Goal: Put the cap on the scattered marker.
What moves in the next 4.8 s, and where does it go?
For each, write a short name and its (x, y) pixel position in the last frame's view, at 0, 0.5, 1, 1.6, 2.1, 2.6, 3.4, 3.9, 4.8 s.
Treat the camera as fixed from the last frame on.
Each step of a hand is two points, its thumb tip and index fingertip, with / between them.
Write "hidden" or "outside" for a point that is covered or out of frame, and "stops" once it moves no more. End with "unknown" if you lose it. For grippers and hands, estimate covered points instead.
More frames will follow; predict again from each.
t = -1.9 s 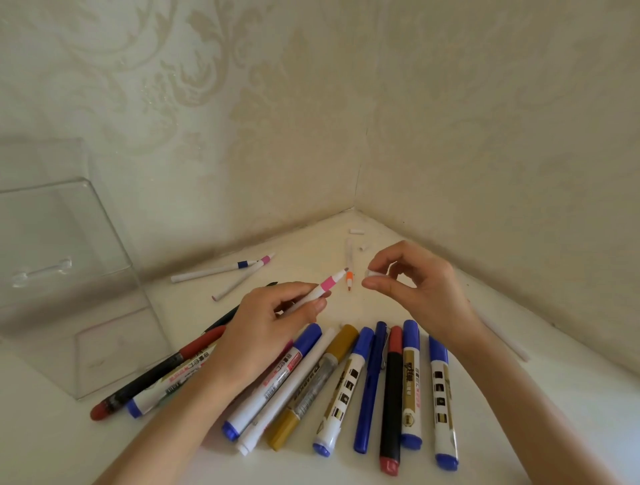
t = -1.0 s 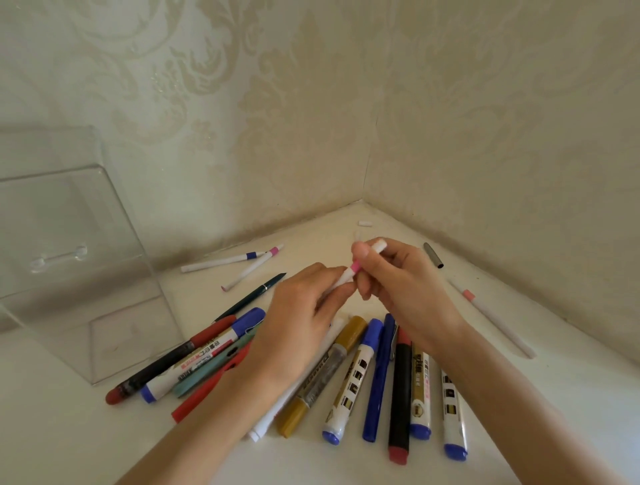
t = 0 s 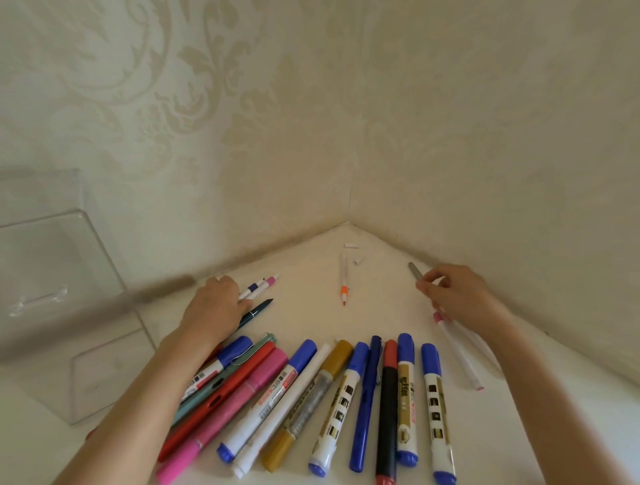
thin white pen with pink band: (255, 292) (263, 257) (308, 278) (326, 293) (327, 294) (439, 326) hidden hidden hidden
thin white pen with blue band: (243, 295) (237, 250) (262, 280) (282, 301) (284, 303) (284, 275) (225, 270) (239, 272) (268, 271)
thin white pen with orange band: (344, 277) (344, 277) (344, 277) (344, 277) (344, 277) (344, 277) (324, 265) (293, 291) (308, 287)
small white pen cap: (351, 245) (351, 245) (351, 245) (351, 245) (351, 245) (351, 245) (351, 245) (351, 245) (367, 276)
left hand: (248, 295)/(234, 300) (265, 267)/(263, 271) (307, 296)/(308, 301) (316, 307)/(319, 315) (319, 310)/(319, 321) (304, 287)/(307, 296) (283, 280)/(290, 278) (284, 283)/(291, 290) (304, 305)/(306, 302)
right hand: (414, 279)/(417, 283) (354, 256)/(364, 256) (372, 260)/(372, 254) (369, 261)/(366, 251) (359, 268)/(361, 261) (426, 269)/(421, 266) (349, 272)/(350, 281) (320, 273)/(313, 282) (373, 280)/(357, 269)

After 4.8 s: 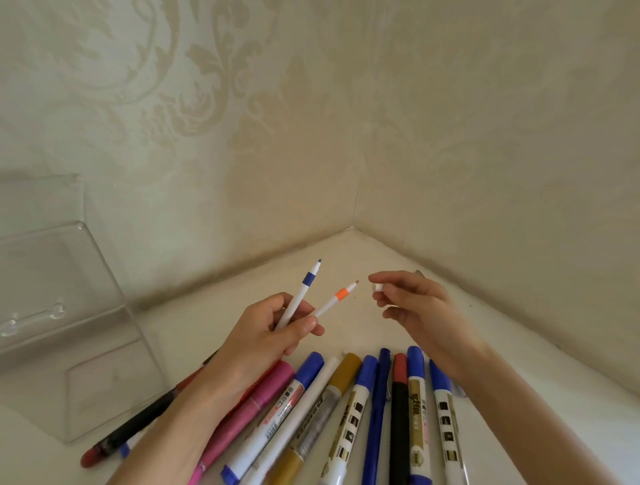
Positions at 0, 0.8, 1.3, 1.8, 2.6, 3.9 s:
thin white pen with blue band: (294, 303) (301, 311) (306, 316) (283, 301) (263, 327) (320, 326)
thin white pen with orange band: (325, 308) (346, 323) (349, 329) (448, 335) hidden hidden
small white pen cap: (378, 287) (375, 304) (372, 315) (447, 277) hidden hidden
left hand: (312, 317)/(314, 314) (325, 329)/(328, 325) (329, 334)/(329, 340) (275, 306)/(283, 289) (323, 398)/(296, 346) (318, 341)/(324, 326)
right hand: (383, 291)/(366, 280) (378, 301)/(369, 299) (371, 309)/(363, 311) (437, 278)/(432, 293) (342, 341)/(347, 339) (368, 310)/(357, 298)

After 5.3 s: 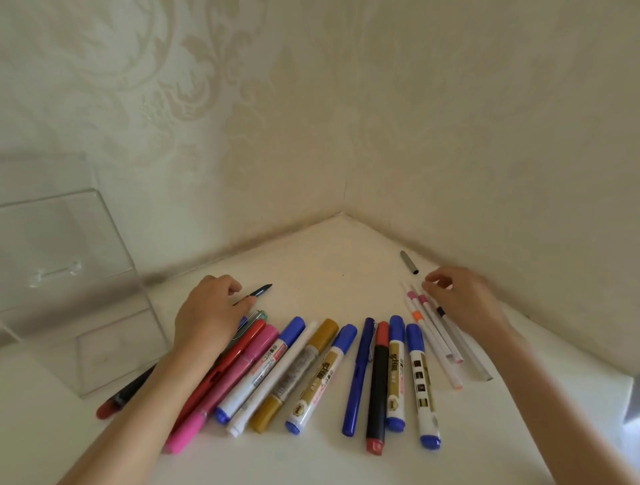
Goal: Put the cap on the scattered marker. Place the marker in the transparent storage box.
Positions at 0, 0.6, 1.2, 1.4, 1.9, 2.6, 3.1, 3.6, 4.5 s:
thin white pen with pink band: (440, 328) (440, 328) (440, 328) (440, 328) (440, 328) hidden hidden (409, 291) (411, 311)
thin white pen with blue band: (463, 342) (463, 342) (463, 342) (463, 342) (463, 342) (463, 342) (452, 335) (438, 327) (430, 334)
thin white pen with salmon band: (466, 323) (466, 323) (466, 323) (466, 323) (466, 323) hidden hidden (438, 318) (432, 358)
dark teal fountain pen: (252, 295) (271, 270) (302, 285) (301, 289) (302, 296) (431, 315) (433, 315) (400, 292) (422, 284)
silver pen cap: (409, 262) (373, 244) (345, 261) (340, 262) (331, 272) (405, 268) (415, 299) (389, 278) (402, 262)
gold marker: (295, 375) (295, 375) (295, 375) (295, 375) (295, 375) (295, 375) (295, 375) (336, 346) (322, 380)
white marker with blue cap: (321, 378) (321, 378) (321, 378) (321, 378) (321, 378) (321, 378) (321, 378) (353, 346) (353, 337)
white marker with blue cap: (396, 373) (396, 373) (396, 373) (396, 373) (396, 373) (396, 373) (396, 373) (386, 343) (388, 314)
white marker with blue cap: (422, 385) (422, 385) (422, 385) (422, 385) (422, 385) (422, 385) (422, 385) (407, 360) (405, 321)
white marker with blue cap: (260, 369) (260, 369) (260, 369) (260, 369) (260, 369) (260, 369) (260, 369) (316, 326) (325, 317)
white marker with blue cap: (184, 365) (184, 365) (184, 365) (184, 365) (184, 365) (199, 356) (209, 349) (273, 301) (279, 297)
black marker with red cap: (378, 387) (378, 387) (378, 387) (378, 387) (378, 387) (378, 387) (378, 387) (369, 356) (374, 327)
black marker with red cap: (135, 386) (135, 386) (135, 386) (135, 386) (135, 386) (135, 386) (201, 363) (247, 348) (260, 313)
dark blue pen: (359, 376) (359, 376) (359, 376) (359, 376) (359, 376) (359, 376) (359, 376) (360, 326) (360, 334)
all-white marker: (273, 378) (273, 378) (273, 378) (273, 378) (273, 378) (273, 378) (273, 378) (321, 372) (337, 325)
pink pen: (222, 388) (222, 388) (222, 388) (222, 388) (222, 388) (222, 388) (242, 364) (304, 318) (306, 326)
red pen: (220, 370) (220, 370) (220, 370) (220, 370) (220, 370) (220, 370) (224, 367) (293, 304) (295, 315)
gray-green pen: (250, 322) (250, 322) (250, 322) (250, 322) (250, 322) (250, 322) (224, 352) (286, 294) (290, 296)
left hand: (252, 290)/(241, 284) (275, 270)/(277, 272) (309, 290)/(312, 283) (311, 294)/(309, 281) (311, 301)/(311, 299) (279, 331)/(273, 303) (239, 383)/(214, 334) (317, 314)/(279, 287) (91, 340)/outside
right hand: (427, 282)/(424, 280) (376, 240)/(370, 242) (354, 259)/(349, 248) (348, 260)/(349, 245) (338, 270)/(340, 258) (404, 274)/(403, 251) (428, 304)/(434, 288) (361, 321)/(369, 289) (110, 350)/(130, 267)

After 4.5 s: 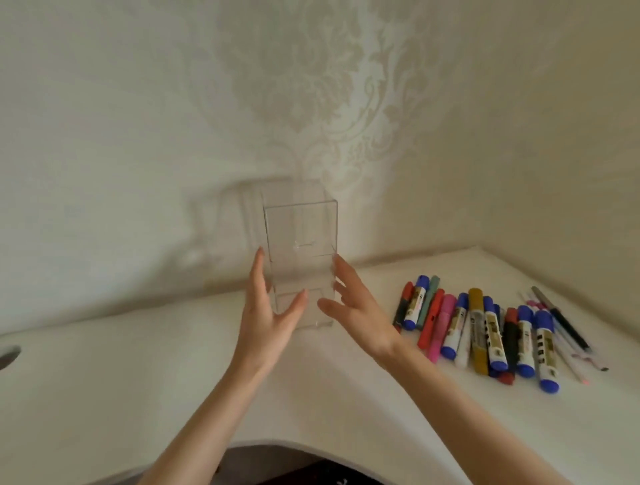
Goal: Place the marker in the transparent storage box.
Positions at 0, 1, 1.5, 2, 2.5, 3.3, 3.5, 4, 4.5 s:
transparent lidded storage box: (301, 262) (354, 259) (352, 266) stops
gold marker: (478, 331) (478, 331) (478, 331) (478, 331) (493, 312) (451, 244) (366, 195) (296, 222) (293, 270)
white marker with blue cap: (493, 333) (493, 333) (493, 333) (493, 333) (495, 327) (461, 228) (376, 170) (327, 201) (324, 275)
white marker with blue cap: (525, 341) (525, 341) (525, 341) (525, 341) (523, 343) (501, 253) (464, 212) (402, 205) (367, 203)
white marker with blue cap: (546, 350) (546, 350) (546, 350) (546, 350) (546, 346) (519, 270) (479, 232) (416, 222) (381, 216)
left hand: (310, 290)/(262, 244) (334, 194)/(324, 129) (348, 223)/(335, 183) (441, 311)/(431, 295) (504, 322)/(465, 299) (458, 215)/(462, 222) (375, 171)/(378, 167) (332, 202)/(325, 199) (334, 254)/(324, 258)
right hand: (318, 300)/(331, 252) (386, 157)/(401, 113) (402, 153)/(406, 135) (533, 324)/(549, 341) (514, 325)/(537, 326) (501, 247)/(501, 237) (464, 214)/(462, 198) (403, 209)/(408, 188) (366, 209)/(377, 189)

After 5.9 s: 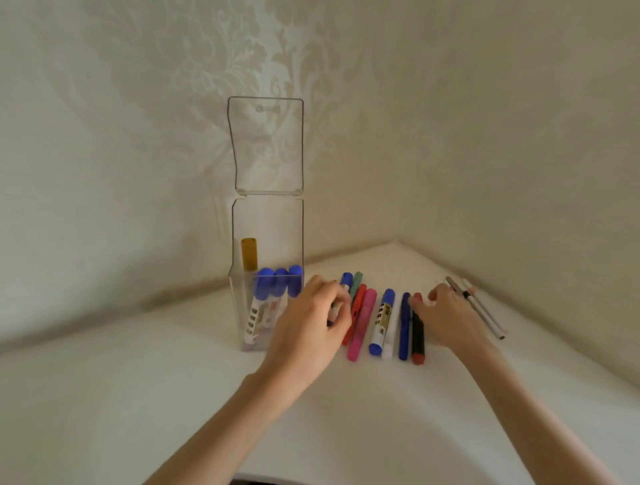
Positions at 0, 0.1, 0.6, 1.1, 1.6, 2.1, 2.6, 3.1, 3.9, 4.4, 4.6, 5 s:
black marker with red cap: (418, 329) (418, 329) (418, 329) (417, 330) (420, 313) (374, 229) (325, 230) (284, 220) (276, 266) stops
dark blue pen: (405, 326) (405, 326) (405, 326) (400, 319) (405, 299) (359, 207) (316, 209) (282, 200) (244, 292) stops
pink pen: (362, 324) (362, 324) (362, 324) (360, 325) (356, 312) (289, 172) (257, 228) (252, 276) stops
red pen: (354, 313) (354, 313) (357, 308) (359, 305) (352, 292) (268, 163) (241, 223) (227, 220) (250, 218) (281, 200) (288, 229) (291, 264)
gray-green pen: (354, 288) (354, 288) (354, 288) (354, 283) (346, 275) (240, 130) (223, 214) (209, 209) (239, 202) (246, 196) (247, 205) (263, 243)
left hand: (352, 303)/(350, 298) (356, 304)/(354, 299) (369, 291)/(359, 295) (371, 303)/(363, 302) (361, 285)/(358, 299) (287, 158)/(285, 151) (257, 220)/(236, 230) (244, 217)/(229, 226) (265, 216)/(257, 218) (249, 191)/(255, 183) (249, 199)/(214, 141) (259, 235)/(252, 210)
right hand: (413, 295)/(432, 298) (403, 300)/(430, 302) (387, 310)/(406, 299) (395, 305)/(392, 308) (399, 283)/(398, 283) (361, 191)/(358, 187) (322, 191)/(319, 187) (285, 190)/(288, 194) (238, 182)/(255, 140) (278, 164)/(279, 138) (276, 204)/(287, 185) (283, 249)/(295, 256)

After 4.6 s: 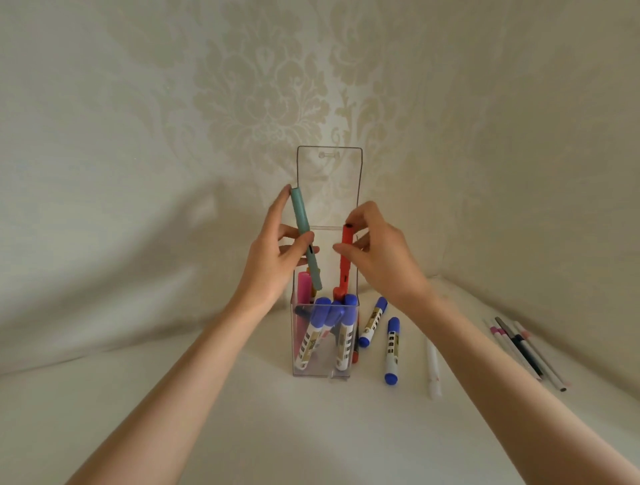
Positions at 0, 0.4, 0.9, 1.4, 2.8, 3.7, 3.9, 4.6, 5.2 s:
thin white pen with orange band: (473, 366) (473, 366) (473, 366) hidden (359, 249) hidden hidden hidden hidden
white marker with blue cap: (392, 350) (392, 350) (392, 350) (394, 349) (244, 166) (219, 186) (208, 208) (201, 237) (206, 251)
white marker with blue cap: (373, 321) (373, 321) (373, 321) (376, 316) (278, 221) (258, 240) (251, 259) (242, 287) (242, 300)
black marker with red cap: (356, 342) (356, 342) hidden hidden (248, 255) (212, 294) (205, 312) (193, 336) (188, 351)
all-white marker: (433, 364) (433, 364) (433, 364) (453, 365) (407, 221) (340, 258) (307, 237) hidden hidden
red pen: (345, 262) (343, 294) (344, 292) (344, 292) (344, 292) hidden hidden hidden hidden
gray-green pen: (306, 238) (316, 273) (306, 296) (306, 296) (306, 296) (306, 296) (306, 296) hidden hidden
left hand: (312, 234)/(286, 183) (318, 266)/(313, 243) (393, 337)/(390, 337) (397, 328)/(373, 311) (273, 171)/(256, 166) (255, 201)/(236, 191) (244, 221)/(230, 214) (236, 251)/(224, 242) (240, 262)/(230, 251)
right hand: (336, 240)/(347, 223) (337, 280)/(347, 287) (449, 318)/(453, 319) (435, 347)/(450, 337) (367, 210)/(369, 221) (342, 224)/(336, 260) (311, 213)/(328, 247) (290, 278)/(300, 299) (288, 309)/(283, 317)

